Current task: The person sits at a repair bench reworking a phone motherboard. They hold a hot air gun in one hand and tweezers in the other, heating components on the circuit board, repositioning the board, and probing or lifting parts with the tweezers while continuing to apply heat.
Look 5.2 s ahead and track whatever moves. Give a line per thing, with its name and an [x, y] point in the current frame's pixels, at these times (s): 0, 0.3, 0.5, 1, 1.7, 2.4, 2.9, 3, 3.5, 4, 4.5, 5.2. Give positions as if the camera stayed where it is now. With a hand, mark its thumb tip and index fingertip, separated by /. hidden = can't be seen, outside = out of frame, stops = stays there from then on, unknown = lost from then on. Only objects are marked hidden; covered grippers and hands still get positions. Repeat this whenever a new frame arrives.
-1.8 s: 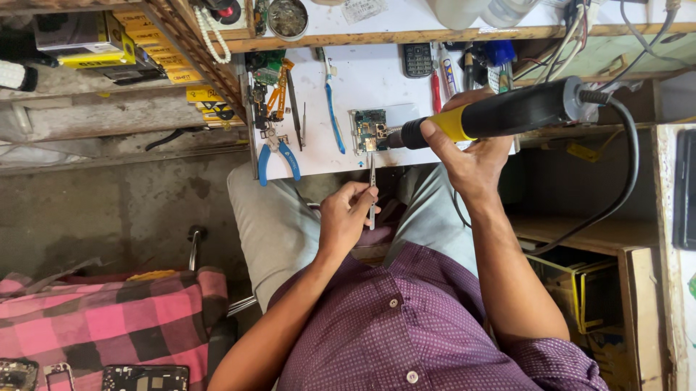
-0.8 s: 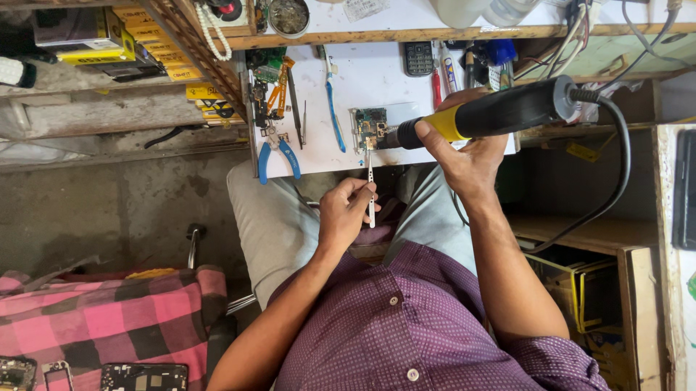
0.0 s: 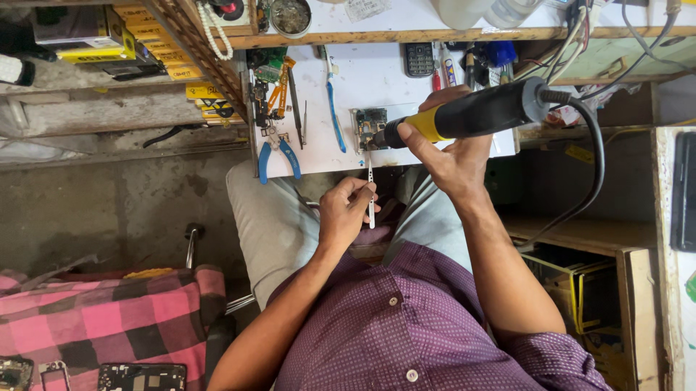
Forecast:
black and yellow hot air gun: [468, 115] [314, 132] [237, 166] [172, 270] outside outside outside outside outside outside outside outside
silver perforated tweezers: [371, 192] [277, 204] [227, 226] [199, 292] outside outside outside outside outside outside outside outside
left hand: [371, 185]/[373, 186] [275, 197]/[280, 198] [230, 218]/[238, 219] [197, 288]/[206, 285] outside outside outside outside outside outside outside outside
right hand: [404, 130]/[426, 109] [261, 145]/[276, 125] [194, 180]/[211, 159] [128, 280]/[146, 262] outside outside outside outside outside outside outside outside

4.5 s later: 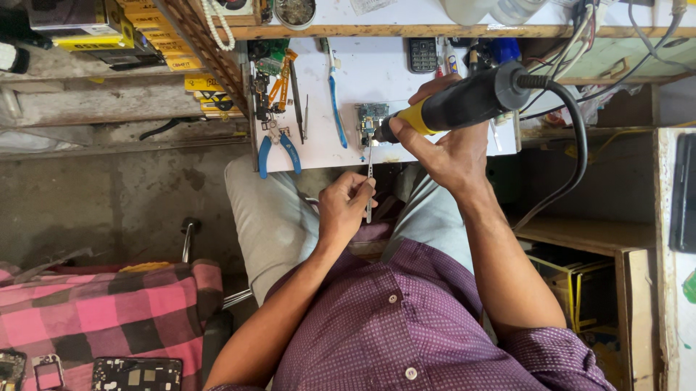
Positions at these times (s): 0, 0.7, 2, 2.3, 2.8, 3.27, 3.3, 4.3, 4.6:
black and yellow hot air gun: [457, 104] [552, 216] outside outside outside outside outside outside outside
silver perforated tweezers: [370, 186] [444, 252] outside outside outside outside outside outside outside
left hand: [374, 177]/[374, 181] [448, 247]/[445, 249] outside outside outside outside outside outside outside
right hand: [396, 121]/[420, 98] [496, 228]/[515, 212] outside outside outside outside outside outside outside

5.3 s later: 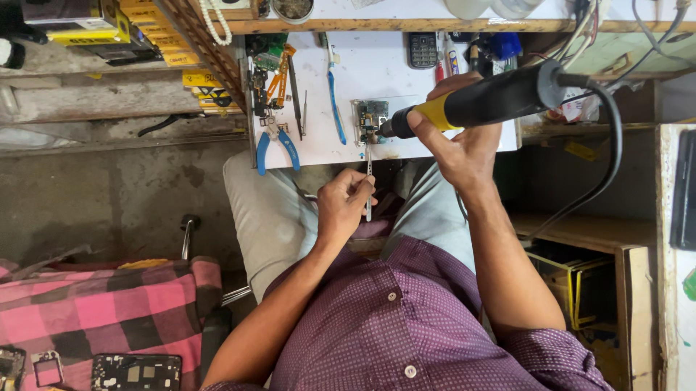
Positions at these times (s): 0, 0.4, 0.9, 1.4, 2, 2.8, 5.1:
black and yellow hot air gun: [478, 103] [457, 89] [434, 82] [437, 102] [499, 118] [616, 184] outside
silver perforated tweezers: [369, 184] [361, 173] [348, 167] [341, 169] [344, 186] [317, 151] outside
left hand: [372, 176]/[371, 179] [363, 166]/[363, 170] [351, 157]/[353, 160] [347, 157]/[349, 160] [347, 180]/[348, 181] [324, 168]/[314, 151] outside
right hand: [412, 117]/[434, 95] [395, 107]/[415, 85] [376, 101]/[394, 79] [386, 109]/[406, 94] [436, 114]/[458, 103] [595, 204]/[645, 182] outside

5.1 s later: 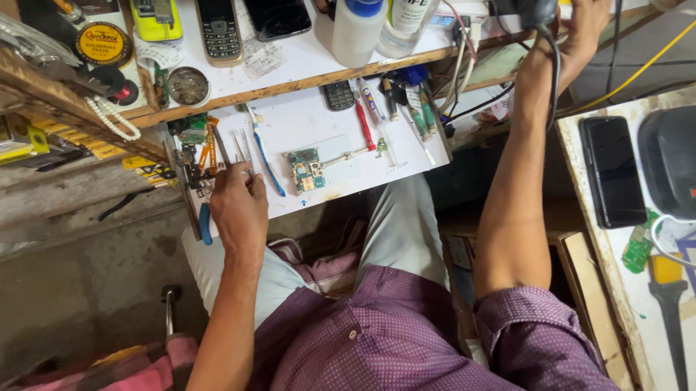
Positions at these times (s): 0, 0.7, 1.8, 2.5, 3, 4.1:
black and yellow hot air gun: [537, 11] outside outside outside outside hidden
silver perforated tweezers: [244, 155] [243, 144] [315, 209] [313, 202] [314, 203] [327, 231]
small phone motherboard: [307, 169] [307, 169] [307, 169] [295, 140] [306, 140] [302, 175]
left hand: [260, 171]/[249, 159] [253, 161]/[239, 149] [317, 218]/[317, 211] [313, 209]/[316, 206] [315, 209]/[315, 208] [331, 231]/[333, 233]
right hand: outside [497, 38]/[500, 35] [356, 131]/[356, 116] [334, 156]/[300, 96] [322, 152]/[285, 89] [321, 159]/[303, 99]

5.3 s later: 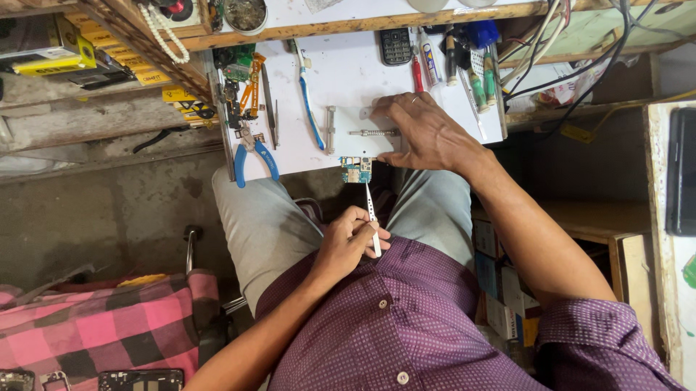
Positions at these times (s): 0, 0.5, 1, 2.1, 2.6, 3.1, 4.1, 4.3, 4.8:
black and yellow hot air gun: hidden hidden hidden outside hidden hidden [623, 151] [582, 155] [497, 158]
silver perforated tweezers: [373, 220] [374, 216] [380, 227] [259, 98] [259, 107] [260, 94] [318, 219] [327, 229] [333, 223]
left hand: [377, 219]/[376, 222] [377, 216]/[376, 217] [383, 231]/[383, 231] [265, 121]/[256, 118] [267, 121]/[256, 119] [266, 119]/[257, 114] [320, 228]/[322, 219] [332, 234]/[333, 233] [333, 231]/[341, 224]
right hand: [372, 160]/[375, 110] [369, 160]/[367, 106] [379, 160]/[373, 110] outside unknown

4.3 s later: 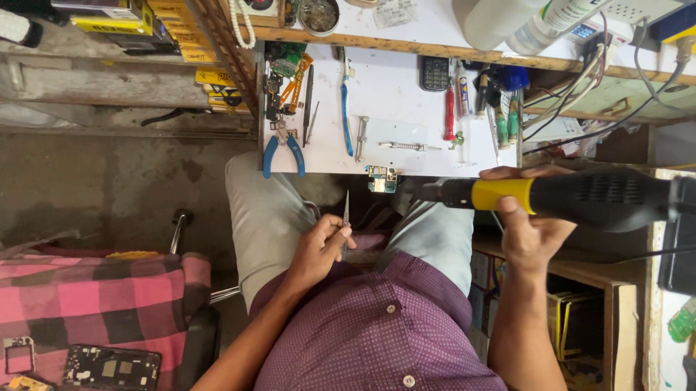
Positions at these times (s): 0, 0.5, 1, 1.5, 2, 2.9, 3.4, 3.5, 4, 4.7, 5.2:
black and yellow hot air gun: [555, 197] [496, 189] [487, 186] [480, 181] [473, 173] [452, 145] [459, 156] [464, 160] [474, 177] [463, 171] [476, 166]
silver perforated tweezers: [345, 224] [350, 221] [348, 223] [344, 220] [336, 221] [329, 214] [335, 224] [335, 229] [335, 242] [336, 242] [346, 241]
left hand: [349, 229]/[348, 228] [349, 227]/[355, 223] [349, 227]/[352, 226] [347, 222]/[348, 224] [339, 222]/[339, 226] [333, 211]/[331, 217] [339, 221]/[338, 226] [339, 225]/[338, 230] [340, 239]/[338, 244] [339, 239]/[339, 244] [350, 240]/[348, 245]
right hand: [506, 197]/[531, 175] [449, 193]/[474, 171] [436, 192]/[459, 169] [429, 185]/[451, 164] [426, 182]/[450, 160] [406, 159]/[425, 140] [414, 171]/[432, 158] [415, 177]/[431, 165] [421, 195]/[437, 185] [412, 192]/[428, 181] [422, 183]/[440, 167]

